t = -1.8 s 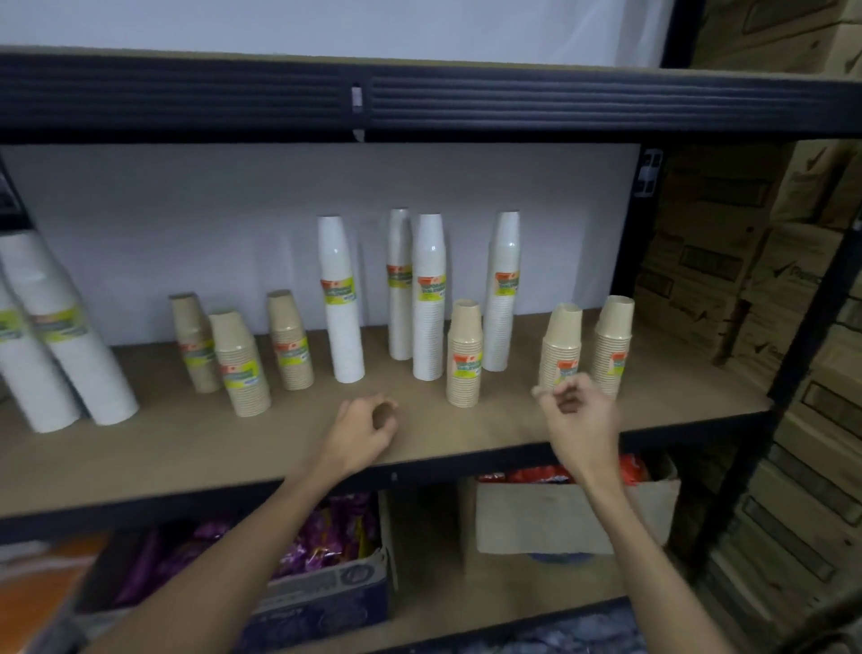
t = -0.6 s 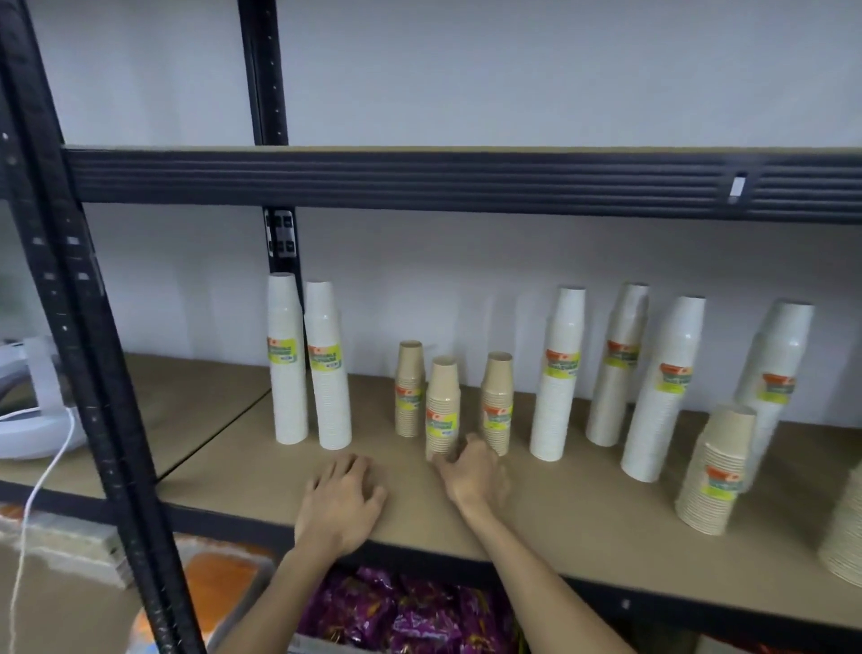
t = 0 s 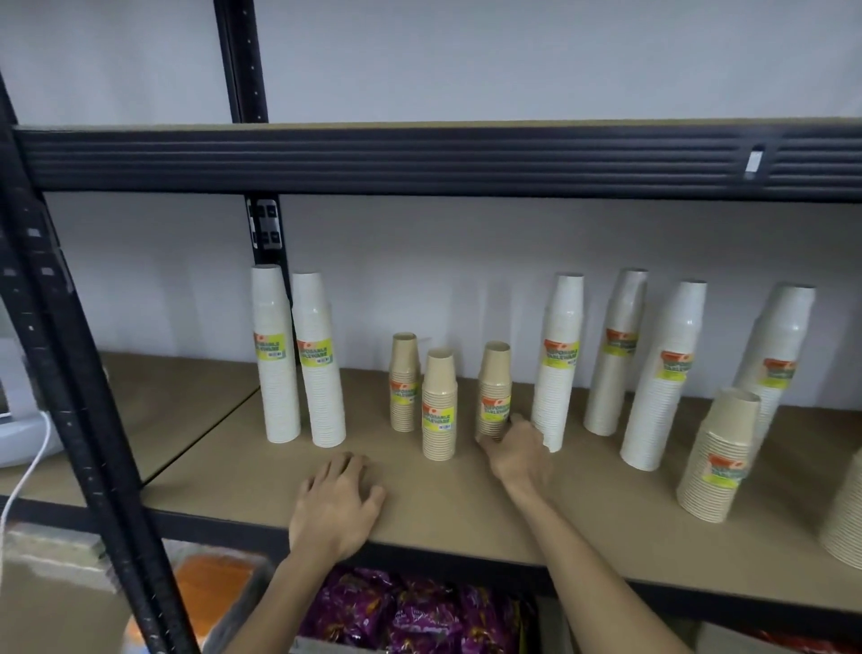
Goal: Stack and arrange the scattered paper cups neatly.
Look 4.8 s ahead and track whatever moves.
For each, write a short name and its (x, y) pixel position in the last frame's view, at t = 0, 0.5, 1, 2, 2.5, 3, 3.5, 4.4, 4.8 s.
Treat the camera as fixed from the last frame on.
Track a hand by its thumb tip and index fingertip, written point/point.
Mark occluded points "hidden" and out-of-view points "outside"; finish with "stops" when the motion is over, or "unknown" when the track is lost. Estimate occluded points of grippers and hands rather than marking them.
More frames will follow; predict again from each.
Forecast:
short brown paper cup stack: (404, 383) (404, 383) (399, 383) (417, 440) (414, 439) (431, 429) stops
short brown paper cup stack: (494, 394) (475, 407) (483, 379) stops
short brown paper cup stack: (719, 456) (719, 456) (719, 456) (719, 456) (719, 456) (719, 456) (719, 456) (719, 456) (642, 460)
left hand: (377, 479)/(368, 458) (378, 479)/(369, 457) (378, 481)/(366, 460) (378, 480)/(365, 460) (378, 480)/(365, 461) (376, 480)/(365, 459) (377, 485)/(367, 464) (629, 527)/(604, 495) (474, 514)/(467, 526)
right hand: (477, 432)/(502, 428) (454, 449)/(492, 442) (401, 366)/(401, 340) (413, 408)/(408, 374) (395, 481)/(447, 413) (416, 481)/(439, 451) (414, 477)/(445, 459) (708, 514)/(753, 483) (629, 510)/(648, 483)

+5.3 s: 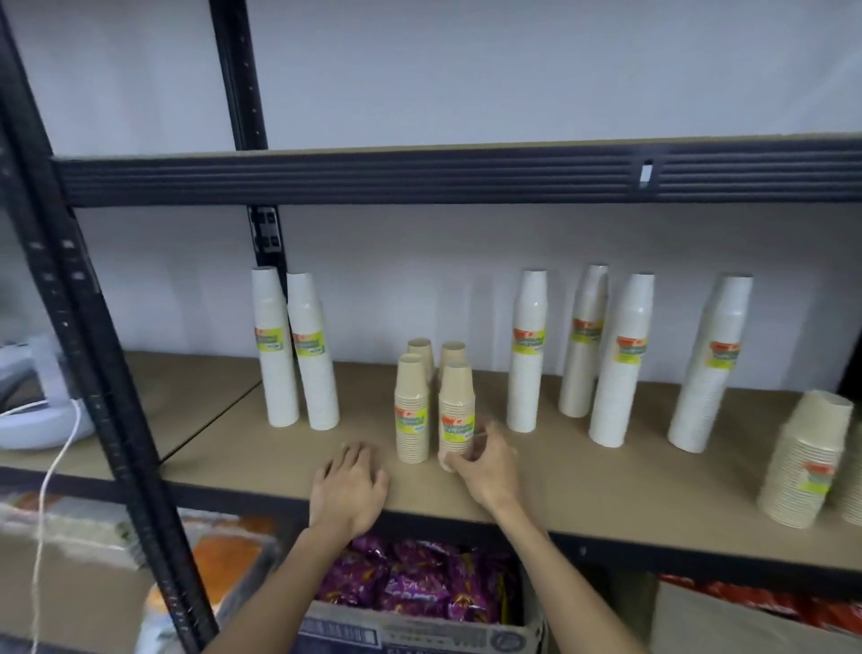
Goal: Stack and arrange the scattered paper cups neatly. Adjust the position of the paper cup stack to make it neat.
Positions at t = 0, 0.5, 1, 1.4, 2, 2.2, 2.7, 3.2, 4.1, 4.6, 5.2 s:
short brown paper cup stack: (805, 458) (805, 458) (805, 458) (803, 456) (566, 445) (484, 447) (424, 441) (404, 432) stops
short brown paper cup stack: (851, 479) (851, 479) (851, 479) (851, 479) (851, 479) (851, 479) (851, 479) (851, 479) (851, 479) outside (576, 450)
left hand: (380, 465)/(371, 446) (379, 474)/(377, 474) (639, 494)/(617, 466) (710, 508)/(689, 476) (477, 518)/(476, 506) (373, 493)/(373, 493) (350, 469)/(345, 451) (349, 469)/(345, 452) (658, 494)/(651, 481) (672, 490)/(664, 461) (451, 517)/(452, 491)
right hand: (438, 456)/(469, 440) (444, 454)/(482, 433) (679, 496)/(688, 486) (773, 499)/(815, 477) (544, 495)/(567, 458) (465, 496)/(490, 460) (410, 501)/(425, 465) (392, 482)/(420, 458) (739, 514)/(744, 495) (839, 509)/outside (561, 510)/(582, 472)

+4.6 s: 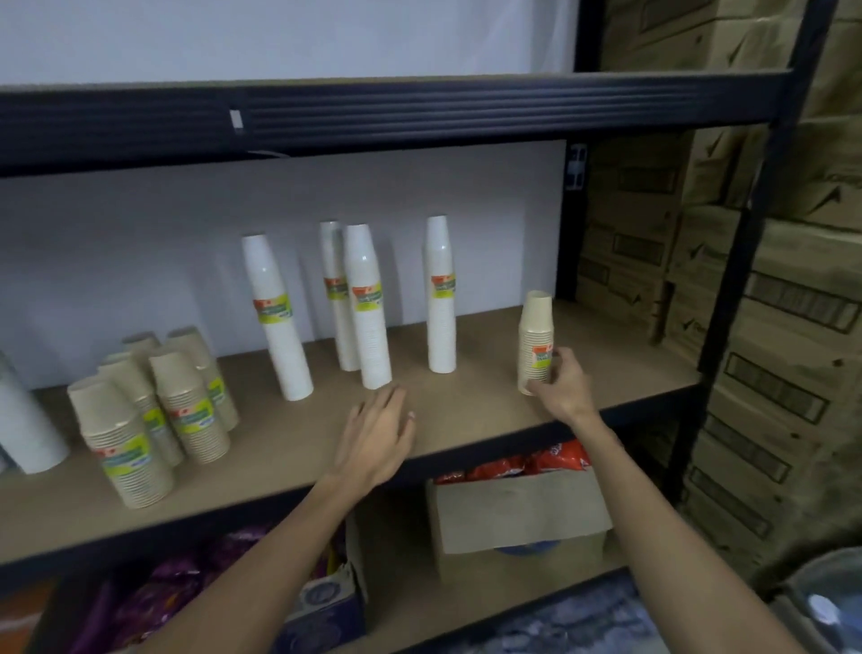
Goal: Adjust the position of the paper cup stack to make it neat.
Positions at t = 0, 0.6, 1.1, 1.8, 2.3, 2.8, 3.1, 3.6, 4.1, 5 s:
short brown paper cup stack: (536, 342) (317, 405) (189, 430) (173, 432) stops
tall white paper cup stack: (368, 306) (368, 306) (368, 306) (368, 306) (368, 306) (368, 306) (368, 306) (365, 307) (335, 317) (326, 317)
left hand: (408, 412)/(406, 390) (176, 517)/(183, 489) (53, 524)/(67, 504) (60, 559)/(73, 535) (294, 442)/(297, 426) (300, 434)/(285, 403) (303, 434)/(288, 407) stops
right hand: (525, 387)/(546, 358) (307, 465)/(326, 423) (178, 488)/(208, 451) (182, 477)/(236, 436) (329, 439)/(338, 413) (279, 395)/(304, 380) (292, 399)/(312, 391) (365, 382)/(392, 361) (327, 394)/(356, 369) (351, 358)/(359, 337)

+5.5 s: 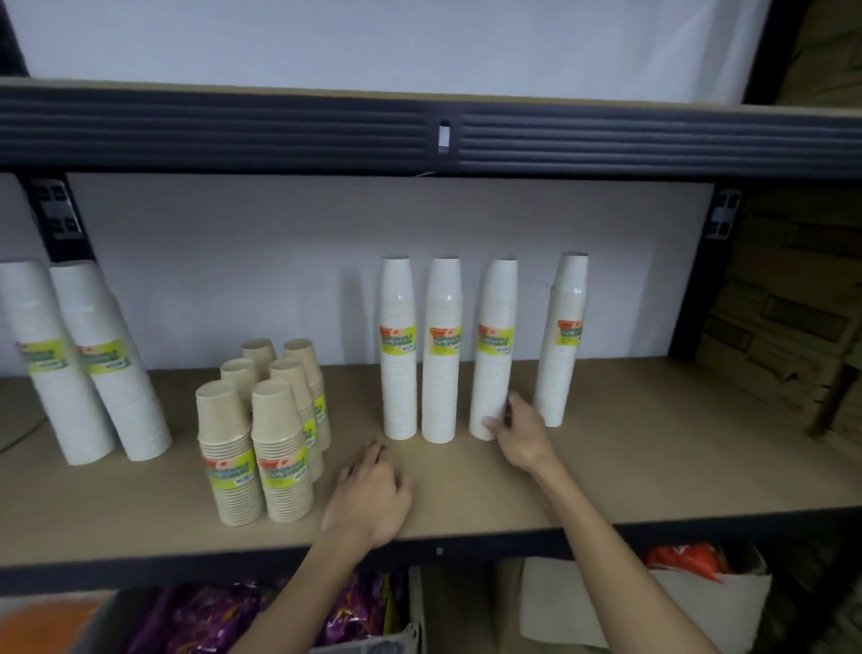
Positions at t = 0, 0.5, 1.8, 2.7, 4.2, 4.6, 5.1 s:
tall white paper cup stack: (110, 361) (110, 361) (110, 361) (110, 361) (81, 400) (194, 459) (407, 410)
tall white paper cup stack: (493, 349) (404, 377) (392, 370) stops
tall white paper cup stack: (562, 340) (562, 340) (540, 354) (439, 372) stops
left hand: (403, 469)/(389, 444) (384, 487)/(365, 464) (385, 477)/(373, 445) (374, 512)/(377, 477) (54, 523)/(49, 505) (125, 596)/(146, 563) (371, 517)/(362, 485)
right hand: (485, 421)/(495, 406) (395, 462)/(412, 433) (524, 440)/(543, 417) (428, 468)/(459, 445) (76, 512)/(118, 468) (170, 604)/(216, 524) (391, 519)/(415, 473)

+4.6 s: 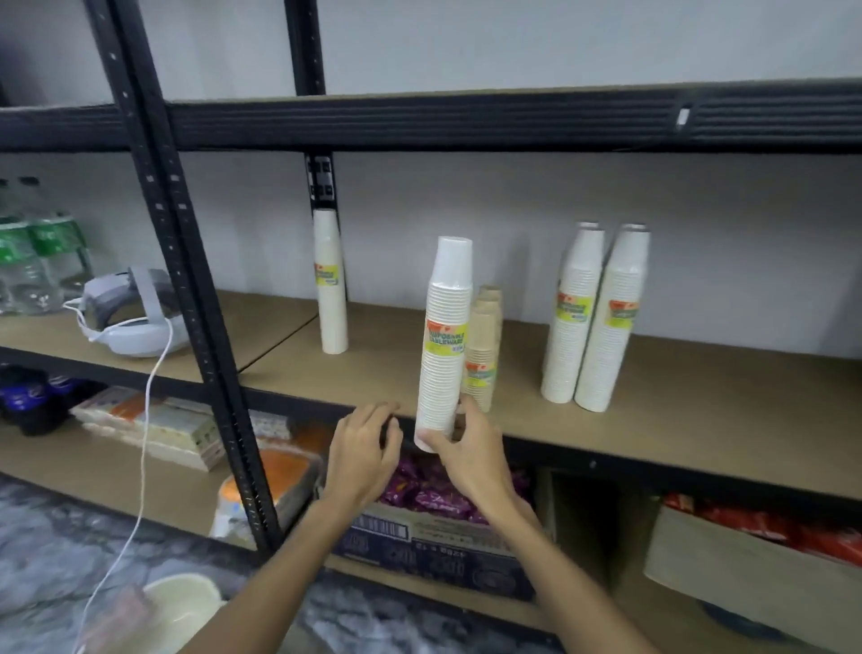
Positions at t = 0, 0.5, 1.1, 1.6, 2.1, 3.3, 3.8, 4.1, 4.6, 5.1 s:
tall white paper cup stack: (330, 282) (330, 282) (330, 282) (330, 282) (330, 282) (365, 331) (570, 356) (637, 349) (623, 343) (617, 341)
tall white paper cup stack: (443, 344) (591, 342) (571, 333) stops
left hand: (393, 421)/(397, 410) (547, 419)/(536, 399) (539, 434)/(525, 421) (482, 445)/(487, 436) (329, 381)/(317, 374) (321, 403)/(326, 383) (515, 445)/(514, 413) (560, 421)/(531, 384) (560, 416)/(530, 375) (564, 402)/(539, 360)
right hand: (421, 431)/(443, 394) (563, 424)/(584, 397) (545, 409)/(572, 391) (511, 431)/(515, 428) (349, 385)/(348, 369) (352, 414)/(371, 385) (548, 450)/(562, 413) (617, 432)/(632, 404) (597, 416)/(614, 394) (591, 417)/(609, 387)

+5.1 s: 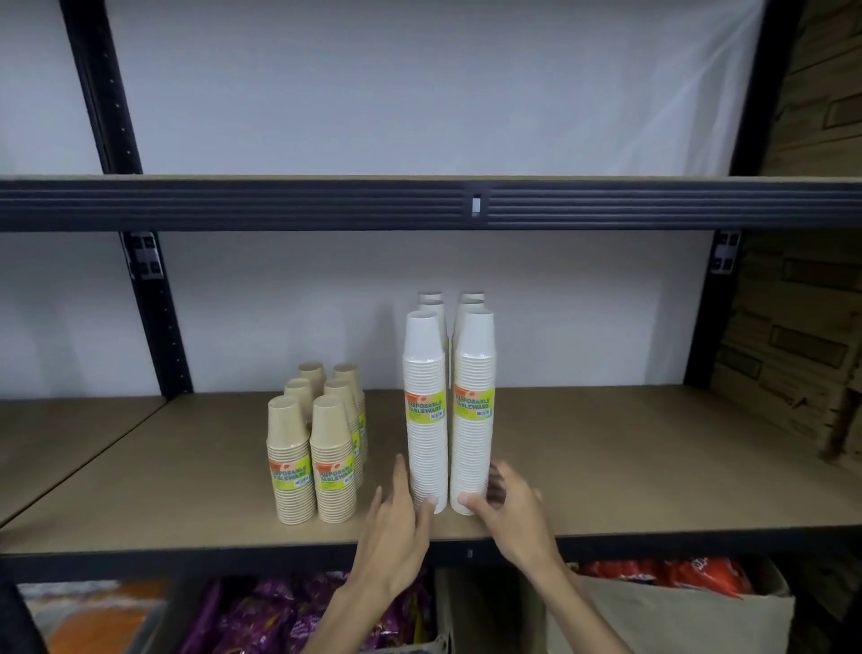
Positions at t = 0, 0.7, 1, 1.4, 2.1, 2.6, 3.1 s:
left hand: (429, 490)/(399, 445) (428, 491)/(415, 444) (445, 476)/(410, 422) (453, 444)/(420, 380) (454, 436)/(396, 369) (304, 430)/(284, 358) (300, 458)/(294, 397)
right hand: (459, 499)/(475, 460) (458, 500)/(478, 459) (448, 498)/(497, 425) (448, 465)/(478, 381) (456, 441)/(512, 379) (313, 444)/(329, 373) (300, 429)/(323, 380)

